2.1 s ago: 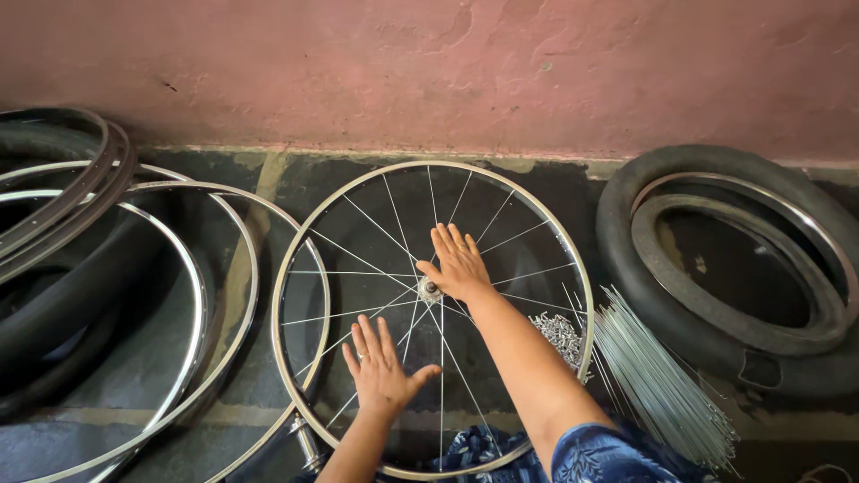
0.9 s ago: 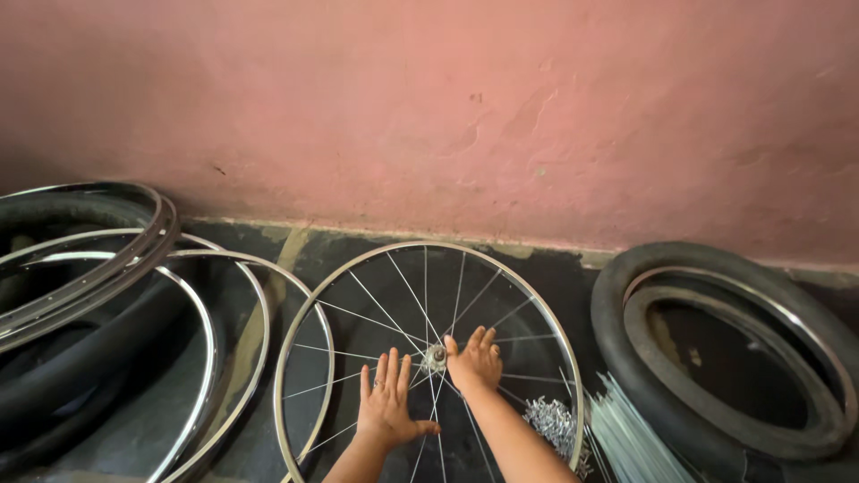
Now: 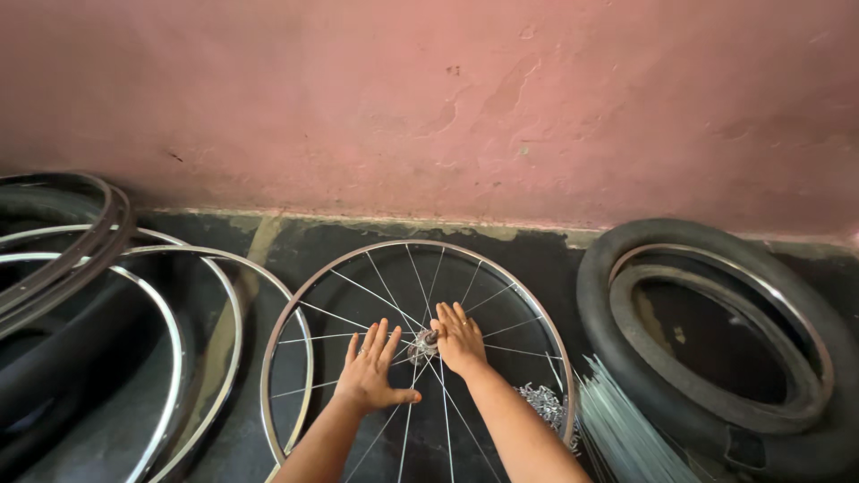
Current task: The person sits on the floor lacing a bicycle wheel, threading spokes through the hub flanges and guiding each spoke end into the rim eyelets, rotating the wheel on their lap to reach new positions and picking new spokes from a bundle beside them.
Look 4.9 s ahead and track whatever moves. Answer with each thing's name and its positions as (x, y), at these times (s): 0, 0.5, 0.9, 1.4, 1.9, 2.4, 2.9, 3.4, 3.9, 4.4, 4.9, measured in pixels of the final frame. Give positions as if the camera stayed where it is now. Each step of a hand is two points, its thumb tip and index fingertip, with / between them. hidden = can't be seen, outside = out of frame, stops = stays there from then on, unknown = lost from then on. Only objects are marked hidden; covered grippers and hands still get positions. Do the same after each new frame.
partly laced bicycle wheel: (423, 354) (418, 367) (421, 375) (427, 366) (446, 386) outside outside outside outside outside (425, 474)
left hand: (429, 402)/(401, 315) (422, 414)/(389, 329) (461, 373)/(421, 322) (453, 332)/(442, 320) (427, 337)/(422, 319) (434, 467)/(477, 417) outside/(457, 433) outside/(252, 467) outside/(300, 282) (396, 359)/(312, 192) (417, 276)/(358, 151)
right hand: (424, 310)/(433, 287) (488, 331)/(497, 305) (540, 420)/(541, 421) (558, 408)/(576, 397) (606, 410)/(618, 388) outside outside unknown

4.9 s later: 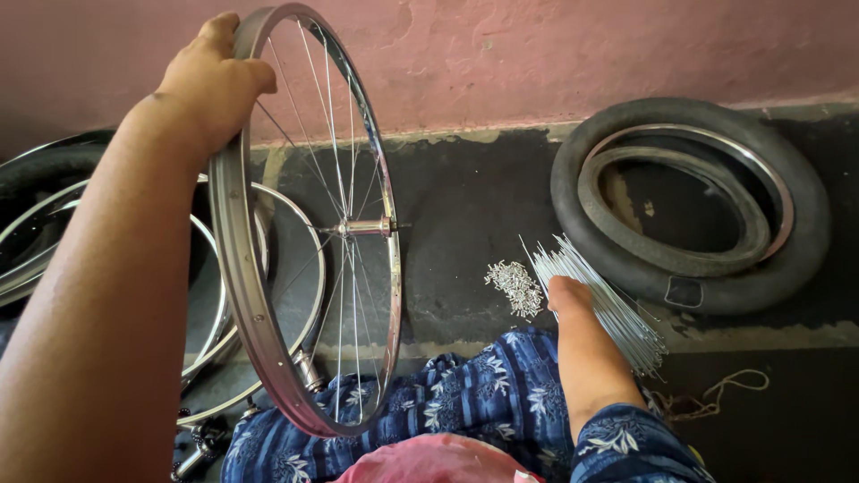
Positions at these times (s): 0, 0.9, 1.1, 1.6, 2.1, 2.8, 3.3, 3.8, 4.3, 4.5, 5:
partly laced bicycle wheel: (329, 228) (292, 290) (279, 314) (245, 333) (285, 293) (293, 280) (277, 282) (267, 281) (281, 279) stops
thin steel spoke: hidden (552, 259) (461, 273) (305, 300) (284, 293) (160, 332) (191, 329) (224, 321) (238, 313) (247, 315) (237, 313)
left hand: (276, 79)/(232, 3) (217, 155)/(154, 61) (201, 197)/(139, 95) (181, 227)/(121, 129) (221, 269)/(249, 259) (74, 325)/(75, 310) (107, 321)/(109, 306) (124, 305)/(156, 289) (146, 292)/(180, 278) (164, 289)/(184, 278) (161, 292)/(174, 287)
right hand: (543, 308)/(550, 293) (519, 251)/(522, 252) (487, 233)/(483, 243) (301, 265)/(306, 264) (312, 262)/(315, 254) (317, 294)/(324, 248) (313, 295)/(316, 249) (311, 292)/(313, 248) (317, 293)/(319, 245) stops

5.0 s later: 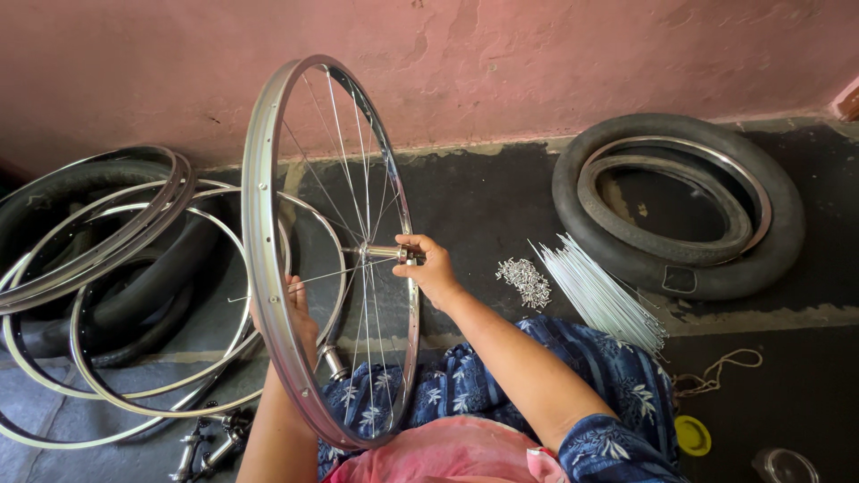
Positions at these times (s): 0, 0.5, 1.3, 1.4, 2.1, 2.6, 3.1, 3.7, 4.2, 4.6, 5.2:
partly laced bicycle wheel: (348, 251) (352, 249) (349, 248) (349, 249) (347, 250) (348, 254) (384, 255) (410, 328) (411, 346) (397, 292) (410, 240)
thin steel spoke: (314, 279) (316, 278) (316, 279) (312, 280) (335, 272) (360, 274) (396, 268) (511, 301) (534, 322) (516, 286) (489, 274)
left hand: (255, 256)/(262, 255) (259, 256)/(259, 256) (269, 259)/(255, 261) (266, 258)/(252, 262) (295, 241)/(304, 236) (253, 145)/(214, 92) (352, 146)/(331, 76) (376, 203)/(367, 110) (359, 245)/(360, 152) (357, 246)/(348, 166) (377, 161)/(380, 87)
right hand: (381, 266)/(382, 224) (385, 265)/(386, 224) (384, 263)/(385, 223) (383, 264)/(384, 224) (384, 265)/(383, 224) (376, 264)/(377, 219) (423, 240)/(420, 227) (546, 280)/(545, 274) (578, 309)/(579, 300) (566, 288)/(565, 278) (536, 248)/(533, 244)

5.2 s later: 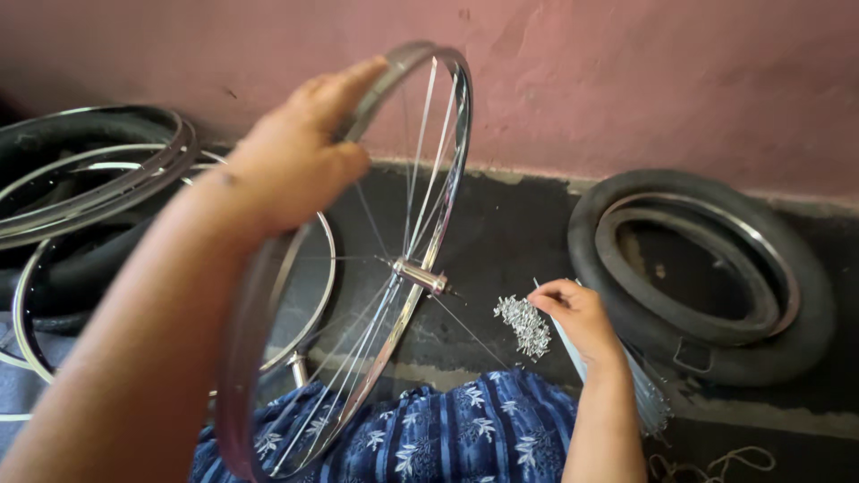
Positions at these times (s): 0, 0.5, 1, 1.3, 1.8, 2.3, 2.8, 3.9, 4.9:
partly laced bicycle wheel: (376, 266) (371, 249) (358, 256) (357, 256) (348, 250) (349, 251) (350, 253) (351, 249) (369, 261)
thin steel spoke: (468, 330) (445, 305) hidden hidden hidden hidden hidden hidden hidden
thin steel spoke: hidden hidden hidden hidden (556, 269) (524, 270) (498, 275) (489, 276) (432, 271)
left hand: (352, 158)/(372, 63) (352, 135)/(357, 102) (326, 135)/(313, 63) (327, 135)/(317, 60) (308, 122)/(294, 62) (305, 128)/(302, 103) (300, 129)/(307, 104) (301, 128)/(306, 104) (354, 181)/(332, 145)
right hand: (534, 298)/(532, 293) (453, 329)/(451, 308) (580, 358)/(604, 347) (584, 347)/(598, 337) (554, 270)/(552, 260) (519, 259)/(509, 254) (487, 263)/(472, 261) (479, 260)/(465, 254) (415, 255)/(411, 241)

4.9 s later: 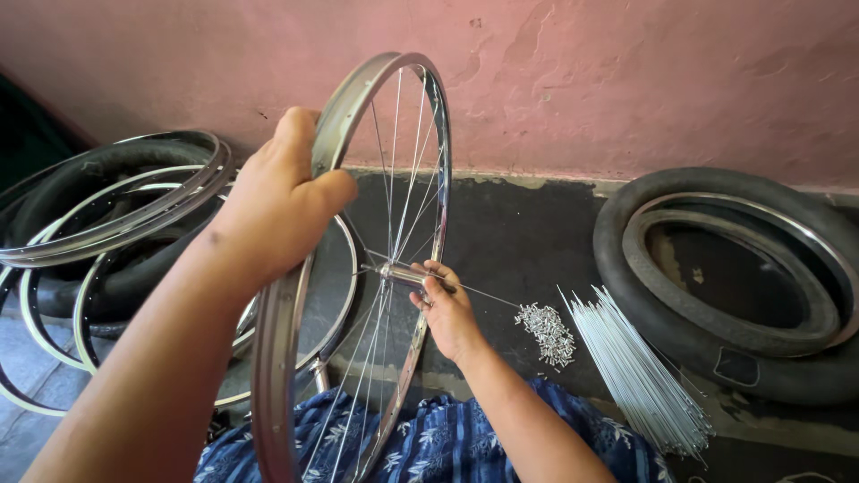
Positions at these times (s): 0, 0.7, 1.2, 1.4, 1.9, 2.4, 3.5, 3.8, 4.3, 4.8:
partly laced bicycle wheel: (369, 270) (348, 277) (345, 276) (345, 278) (345, 278) (345, 276) (362, 287) (362, 282) (356, 288) (346, 298)
thin steel spoke: (444, 280) (420, 281) (311, 249) (315, 237) (348, 202) (364, 173) hidden hidden hidden hidden
left hand: (341, 178)/(319, 141) (370, 250)/(377, 255) (253, 181)/(262, 191) (235, 165)/(255, 166) (374, 120)/(301, 108) (375, 103)/(387, 67) (274, 288)/(233, 180) (267, 194)/(230, 97) (278, 152)/(281, 88) (344, 135)/(348, 66)
right hand: (425, 263)/(421, 248) (415, 284)/(411, 267) (419, 289)/(417, 271) (412, 290)/(408, 269) (397, 295)/(397, 267) (396, 296)/(395, 266) (418, 283)/(411, 280) (423, 287)/(415, 288) (372, 307)/(375, 306) (400, 358)/(380, 343)

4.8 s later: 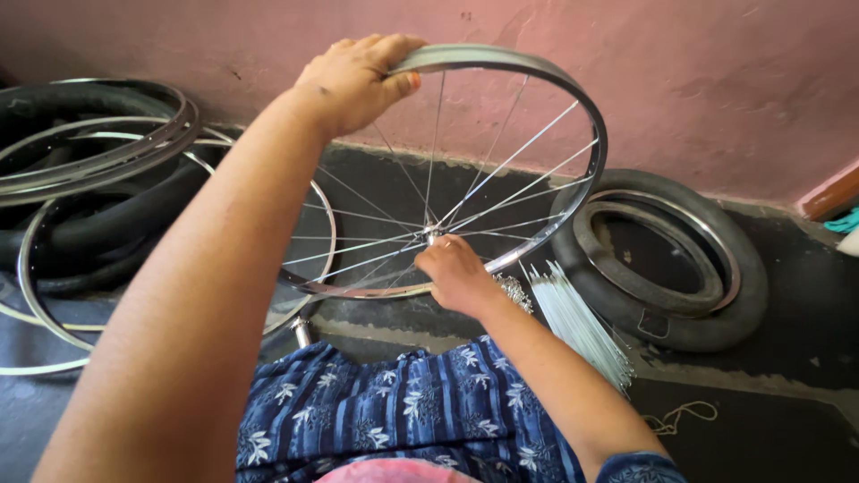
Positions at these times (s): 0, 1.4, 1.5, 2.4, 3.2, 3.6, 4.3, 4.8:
partly laced bicycle wheel: (423, 201) (450, 194) (452, 193) (440, 209) (422, 209) (418, 210) (420, 216) (422, 223)
thin steel spoke: hidden (454, 152) (459, 149) (489, 160) (456, 160) (454, 151) (460, 154) (452, 159)
left hand: (454, 68)/(454, 20) (492, 72)/(491, 28) (494, 71)/(493, 30) (445, 62)/(456, 11) (475, 52)/(486, 16) (475, 47)/(479, 16) (466, 35)/(443, 71) (462, 73)/(458, 79)
right hand: (427, 276)/(413, 262) (434, 176)/(433, 162) (444, 174)/(438, 159) (459, 171)/(463, 151) (409, 176)/(420, 173) (405, 177)/(417, 172) (413, 181)/(422, 178) (403, 187)/(411, 186)

